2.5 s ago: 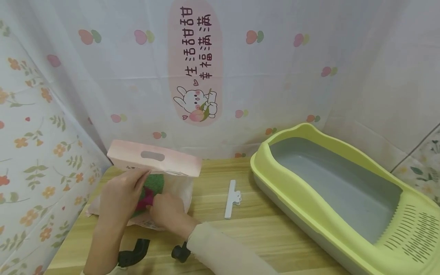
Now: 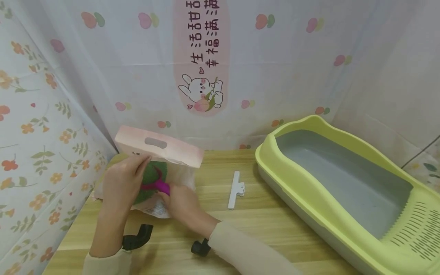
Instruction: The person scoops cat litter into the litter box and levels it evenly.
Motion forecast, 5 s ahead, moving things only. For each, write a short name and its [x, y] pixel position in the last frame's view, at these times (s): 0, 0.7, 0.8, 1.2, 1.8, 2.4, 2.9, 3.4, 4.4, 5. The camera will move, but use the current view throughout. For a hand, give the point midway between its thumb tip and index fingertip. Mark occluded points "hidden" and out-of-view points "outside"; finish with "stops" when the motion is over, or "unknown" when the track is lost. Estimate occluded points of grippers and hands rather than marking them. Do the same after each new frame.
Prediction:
purple plastic scoop: [155, 186] [163, 185] [165, 184] [174, 185] [184, 190] [203, 187] [215, 196] [237, 191] [317, 167] [343, 164]
right hand: [165, 194] [176, 195] [177, 195] [191, 200] [204, 204] [228, 204] [244, 215] [264, 213] [347, 192] [371, 188]

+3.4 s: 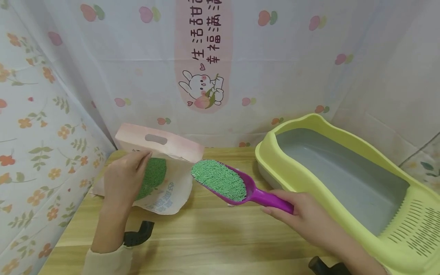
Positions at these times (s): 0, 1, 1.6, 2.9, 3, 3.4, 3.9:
purple plastic scoop: [239, 189] [317, 165] [343, 163] [346, 171] [345, 172] [342, 173] [344, 178]
right hand: [265, 210] [347, 190] [370, 187] [372, 189] [372, 192] [366, 189] [369, 194]

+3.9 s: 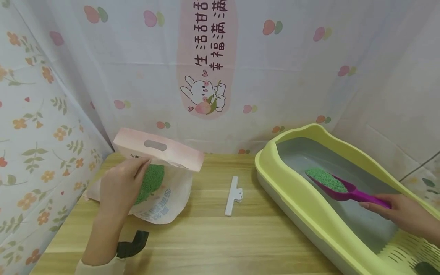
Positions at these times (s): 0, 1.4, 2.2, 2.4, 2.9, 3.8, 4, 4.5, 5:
purple plastic scoop: [344, 190] [342, 197] [341, 192] [339, 190] [338, 184] [337, 180] [340, 179] [343, 178] [344, 163]
right hand: [370, 208] [366, 210] [368, 201] [367, 198] [365, 186] [361, 174] [365, 175] [370, 176] [373, 166]

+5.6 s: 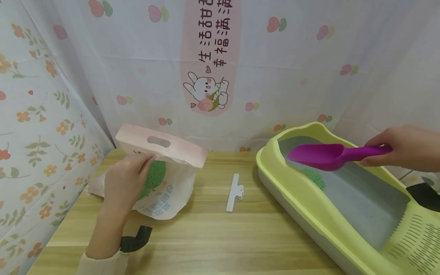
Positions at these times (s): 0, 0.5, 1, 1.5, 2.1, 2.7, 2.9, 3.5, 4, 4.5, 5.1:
purple plastic scoop: [332, 157] [303, 168] [254, 184] [203, 192] [180, 182] [177, 185] [176, 187] [170, 183] [168, 183] [165, 181] [160, 179]
right hand: [366, 165] [338, 183] [287, 202] [226, 205] [194, 193] [194, 194] [192, 192] [182, 185] [182, 187] [174, 191] [169, 188]

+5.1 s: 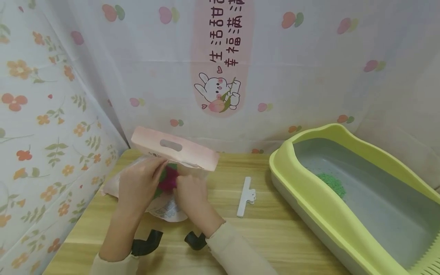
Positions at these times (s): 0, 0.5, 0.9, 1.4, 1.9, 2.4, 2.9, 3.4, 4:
purple plastic scoop: [170, 180] [169, 178] [168, 178] [170, 179] [174, 184] [178, 190] [189, 197] [209, 201] [252, 202]
right hand: [179, 190] [176, 190] [174, 188] [175, 189] [180, 195] [189, 200] [204, 208] [226, 215] [275, 220]

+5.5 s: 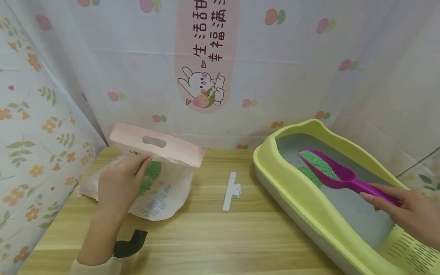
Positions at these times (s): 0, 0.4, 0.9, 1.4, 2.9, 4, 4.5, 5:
purple plastic scoop: [339, 176] [344, 183] [347, 191] [345, 194] [339, 180] [329, 169] [334, 169] [340, 167]
right hand: [369, 194] [369, 198] [370, 202] [368, 205] [360, 181] [345, 160] [353, 161] [364, 157]

